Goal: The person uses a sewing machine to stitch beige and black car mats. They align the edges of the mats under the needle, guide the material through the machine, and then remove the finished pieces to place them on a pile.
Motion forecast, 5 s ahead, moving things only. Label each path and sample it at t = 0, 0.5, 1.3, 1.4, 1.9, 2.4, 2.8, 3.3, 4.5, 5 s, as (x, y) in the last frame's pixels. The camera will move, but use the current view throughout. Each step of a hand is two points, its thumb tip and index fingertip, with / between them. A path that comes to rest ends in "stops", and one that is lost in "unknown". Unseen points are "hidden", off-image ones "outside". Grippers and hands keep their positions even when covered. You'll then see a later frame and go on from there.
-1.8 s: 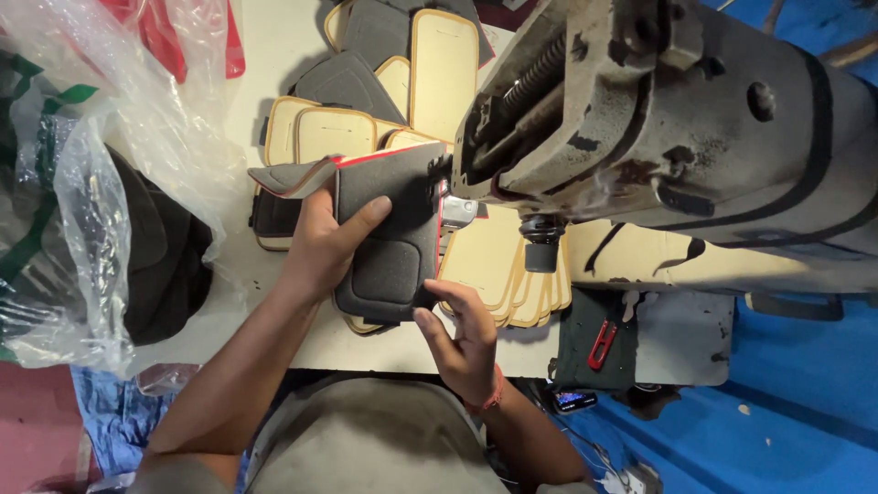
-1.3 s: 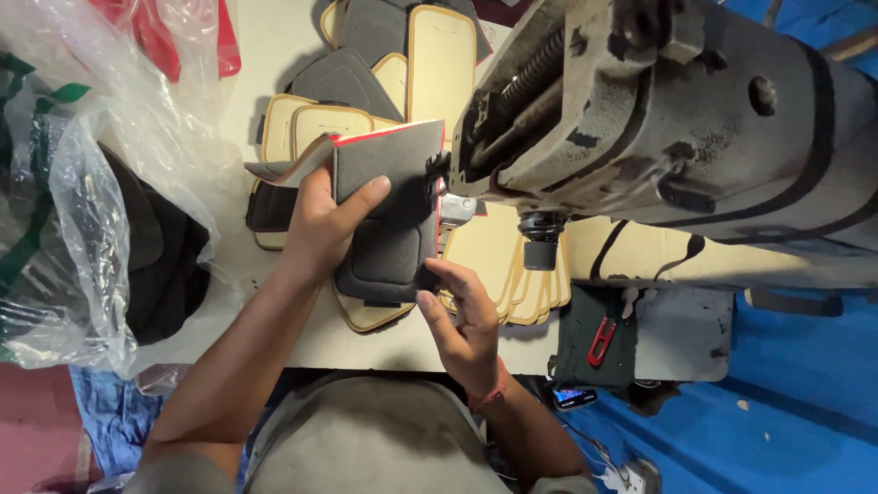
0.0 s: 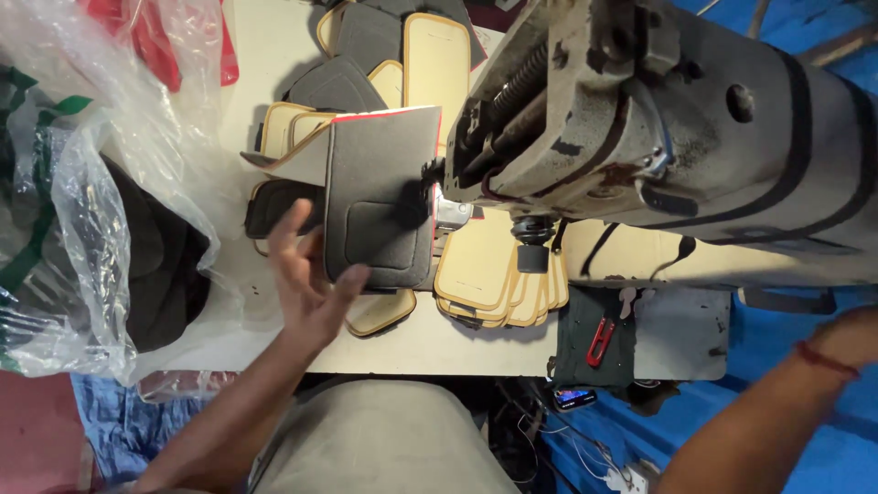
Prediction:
dark grey mat with red edge: (380, 199) (412, 131) (391, 145) stops
stack of black mat pieces: (154, 261) (154, 261) (154, 261) (154, 261) (154, 261) (157, 220) (144, 217) (271, 280) (397, 325) (389, 317)
clear plastic bag with green print: (82, 178) (82, 178) (82, 178) (82, 178) outside (20, 230) (50, 234) stops
left hand: (349, 252)/(304, 196) (379, 127)/(380, 111) (344, 299)/(322, 261) (351, 296)/(332, 266) (146, 279)/(68, 237) (206, 284)/(124, 211) (151, 268)/(103, 214) (301, 381)/(260, 339) (361, 322)/(358, 277) (360, 316)/(356, 278)

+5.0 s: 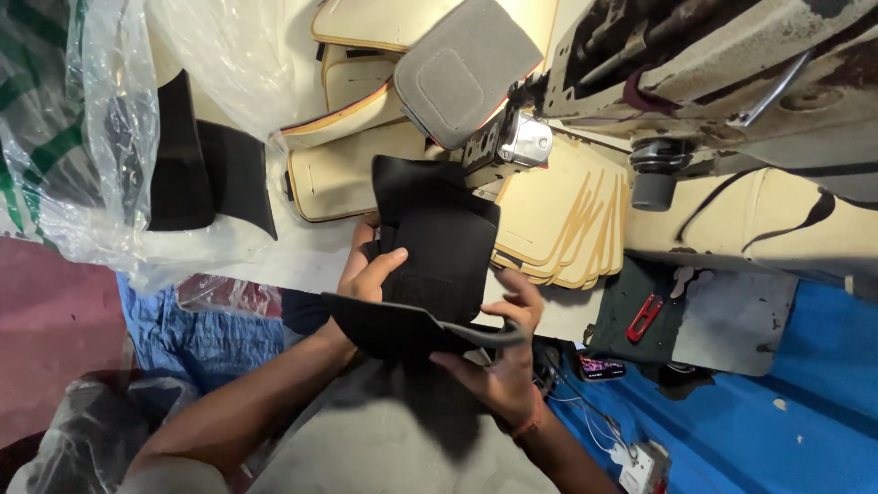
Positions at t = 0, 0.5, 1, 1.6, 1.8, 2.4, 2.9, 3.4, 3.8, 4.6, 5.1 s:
stack of black mat pieces: (432, 261) (440, 262) (434, 255) (460, 286) (451, 280) (451, 280) (442, 266) (450, 253) (442, 244) (452, 251) (465, 263)
small bunch of black mat pieces: (206, 165) (206, 165) (206, 165) (206, 165) (211, 160) (235, 162) (171, 303) (433, 264) (451, 265) (463, 261) (476, 271)
clear plastic bag with green print: (89, 117) (89, 117) (89, 117) (89, 117) (69, 128) (119, 125) stops
left hand: (401, 255)/(399, 214) (367, 250)/(396, 235) (415, 259)/(414, 224) (275, 218)/(252, 183) (252, 210)/(160, 136) (257, 224)/(239, 162) (246, 271)/(230, 232) (427, 273)/(431, 235) (448, 304)/(452, 273) (416, 262)/(403, 215) (416, 283)/(409, 230)
right hand: (436, 352)/(488, 301) (478, 276)/(509, 242) (599, 289)/(645, 241) (471, 294)/(502, 227) (463, 288)/(494, 223) (468, 280)/(496, 224) (455, 268)/(493, 211) (510, 263)/(506, 242) (477, 309)/(504, 272) (487, 289)/(512, 255) (512, 306)/(530, 262)

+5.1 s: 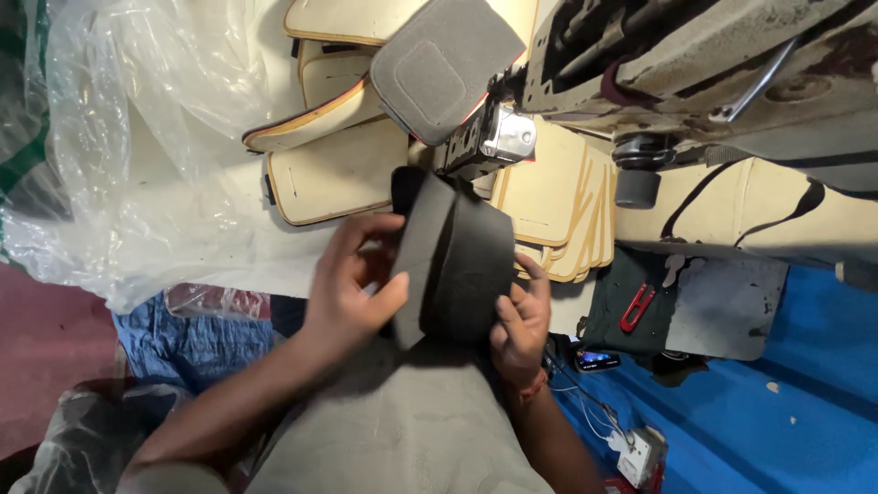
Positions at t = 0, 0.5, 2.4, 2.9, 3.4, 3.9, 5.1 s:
stack of black mat pieces: (453, 261) (425, 225) (460, 251) (461, 254) (474, 253) (481, 234) hidden
beige mat with yellow edging: hidden (538, 183) (538, 183) (538, 183) (538, 183) (542, 188) (438, 251)
left hand: (403, 282)/(394, 230) (466, 290)/(481, 251) (441, 279)/(447, 253) (439, 280)/(447, 254) (442, 278)/(448, 252) (449, 287)/(457, 261) (419, 238)/(434, 214)
right hand: (501, 301)/(518, 256) (580, 307)/(597, 271) unknown

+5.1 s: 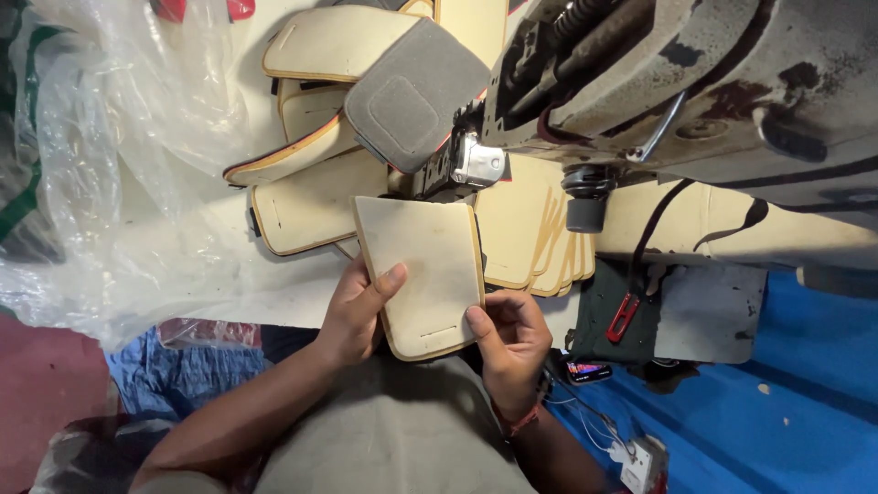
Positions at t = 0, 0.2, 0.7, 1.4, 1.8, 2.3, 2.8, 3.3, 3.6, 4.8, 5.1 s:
beige mat with yellow edging: (421, 277) (419, 274) (407, 242) (406, 215) (405, 206) (405, 198) (404, 198) (406, 185) (407, 167) (393, 105) (386, 124)
left hand: (399, 269)/(414, 243) (397, 268)/(412, 242) (393, 236)/(398, 210) (393, 205)/(394, 174) (393, 196)/(397, 165) (390, 185)/(395, 160) (389, 239)/(391, 204) (395, 235)/(400, 197) (400, 214)/(406, 186) (397, 137)/(397, 113) (379, 146)/(377, 125)
right hand: (474, 312)/(486, 302) (471, 317)/(485, 305) (464, 282)/(455, 281) (583, 280)/(587, 261) (738, 264)/(790, 265) (638, 288)/(656, 258) (449, 281)/(438, 280) (454, 270)/(438, 284) (458, 250)/(438, 263) (419, 294)/(408, 291) (419, 296)/(410, 291)

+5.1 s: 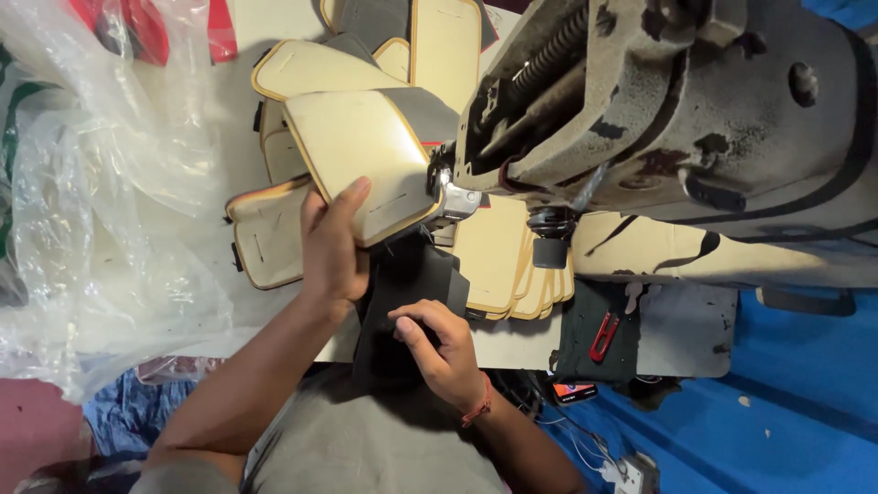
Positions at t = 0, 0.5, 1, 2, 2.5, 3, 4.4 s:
beige mat with yellow edging: (364, 162) (346, 175) (340, 216) (348, 184) (359, 182) (360, 185) (379, 239)
left hand: (357, 183)/(356, 162) (371, 224)/(370, 183) (393, 246)/(376, 216) (399, 200)/(395, 199) (400, 188)/(405, 185) (400, 186)/(408, 185) (436, 377)/(426, 352)
right hand: (403, 324)/(394, 319) (397, 334)/(392, 324) (397, 336)/(392, 327) (402, 336)/(397, 327) (469, 411)/(463, 408) outside (458, 378)/(455, 364)

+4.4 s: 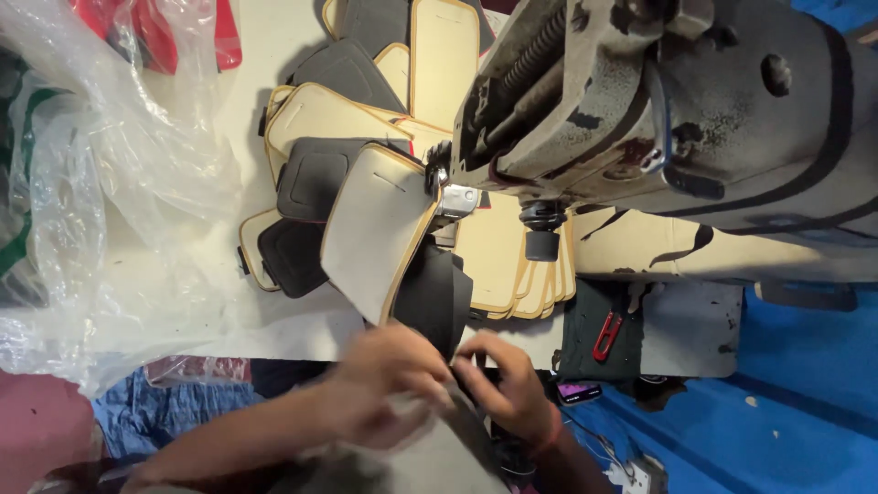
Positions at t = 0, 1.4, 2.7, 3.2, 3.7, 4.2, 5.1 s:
beige mat with yellow edging: (380, 231) (388, 234) (387, 183) (387, 145) (386, 112) (410, 107) (406, 139)
beige mat with yellow edging: (490, 254) (490, 254) (490, 254) (490, 254) (490, 254) (490, 254) (519, 264)
left hand: (434, 365)/(424, 341) (392, 256)/(375, 189) (389, 237)/(374, 178) (391, 192)/(377, 146) (391, 159)/(375, 109) (393, 153)/(362, 93) (394, 303)/(377, 256)
right hand: (458, 372)/(456, 359) (440, 315)/(416, 320) (438, 270)/(417, 273) (454, 249)/(444, 248) (730, 285)/(763, 283) (706, 279)/(722, 272) (542, 286)/(557, 270)

